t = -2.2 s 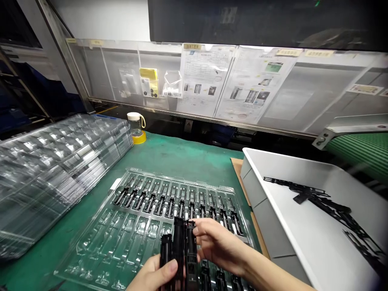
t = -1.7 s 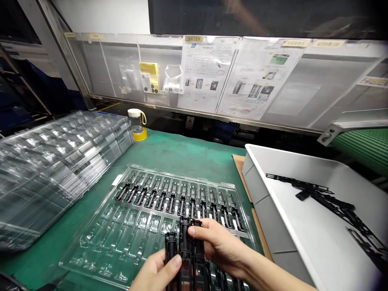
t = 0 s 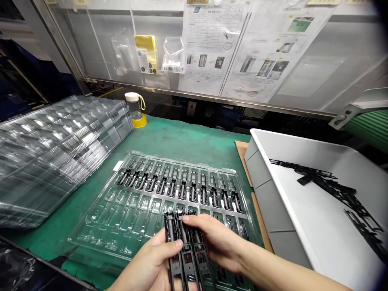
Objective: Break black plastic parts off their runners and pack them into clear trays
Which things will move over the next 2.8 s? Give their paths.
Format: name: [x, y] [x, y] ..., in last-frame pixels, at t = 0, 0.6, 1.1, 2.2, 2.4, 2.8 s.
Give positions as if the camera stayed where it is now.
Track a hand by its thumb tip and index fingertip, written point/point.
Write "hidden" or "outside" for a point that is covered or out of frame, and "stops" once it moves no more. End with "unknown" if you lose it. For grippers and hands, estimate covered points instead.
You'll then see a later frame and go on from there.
bunch of three black plastic parts: [186, 252] [192, 252] [180, 255] [180, 237] [164, 236] [154, 229]
left hand: [183, 238]/[185, 219] [185, 243]/[185, 214] [173, 216]/[189, 222] [196, 266]/[190, 228] [172, 245]/[168, 220] [149, 234]/[153, 219]
right hand: [184, 218]/[182, 231] [180, 271]/[174, 260] [181, 254]/[168, 250] [187, 214]/[188, 204] [196, 199]/[194, 193] [199, 199]/[195, 197]

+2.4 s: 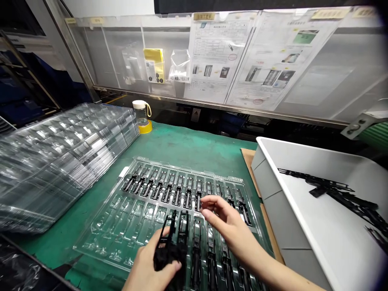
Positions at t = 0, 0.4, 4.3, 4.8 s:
bunch of three black plastic parts: [170, 249] [161, 241] hidden [146, 237]
bunch of four black plastic parts: [343, 196] [343, 196] [352, 198] [222, 226]
left hand: [179, 260]/[174, 231] [154, 246]/[157, 229] unknown
right hand: [204, 212]/[201, 204] [207, 211]/[203, 209] [342, 199]/[324, 187] [224, 236]/[204, 228]

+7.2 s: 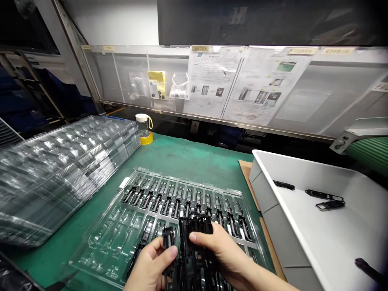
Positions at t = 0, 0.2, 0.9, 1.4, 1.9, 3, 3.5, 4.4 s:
bunch of four black plastic parts: [190, 255] [188, 260] [188, 263] [190, 265] [192, 250] [193, 260] [182, 263] [163, 267]
left hand: [177, 245]/[178, 243] [181, 247]/[180, 240] [181, 243]/[184, 237] [181, 240]/[186, 234] [181, 254]/[182, 245] [180, 266]/[182, 241] [177, 264]/[188, 246] [172, 260]/[178, 251]
right hand: [191, 235]/[190, 231] [187, 245]/[185, 238] [189, 243]/[183, 241] [189, 243]/[186, 241] [190, 250]/[186, 243] [189, 277]/[185, 265] [189, 259]/[178, 252] outside/[164, 259]

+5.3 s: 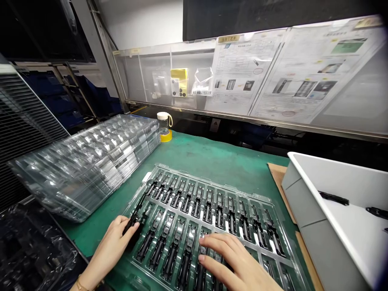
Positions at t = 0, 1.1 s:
bunch of four black plastic parts: [137, 214] [138, 242]
left hand: [137, 223]/[134, 232] [71, 183]/[64, 185]
right hand: outside/[199, 258] [214, 283]/[202, 260]

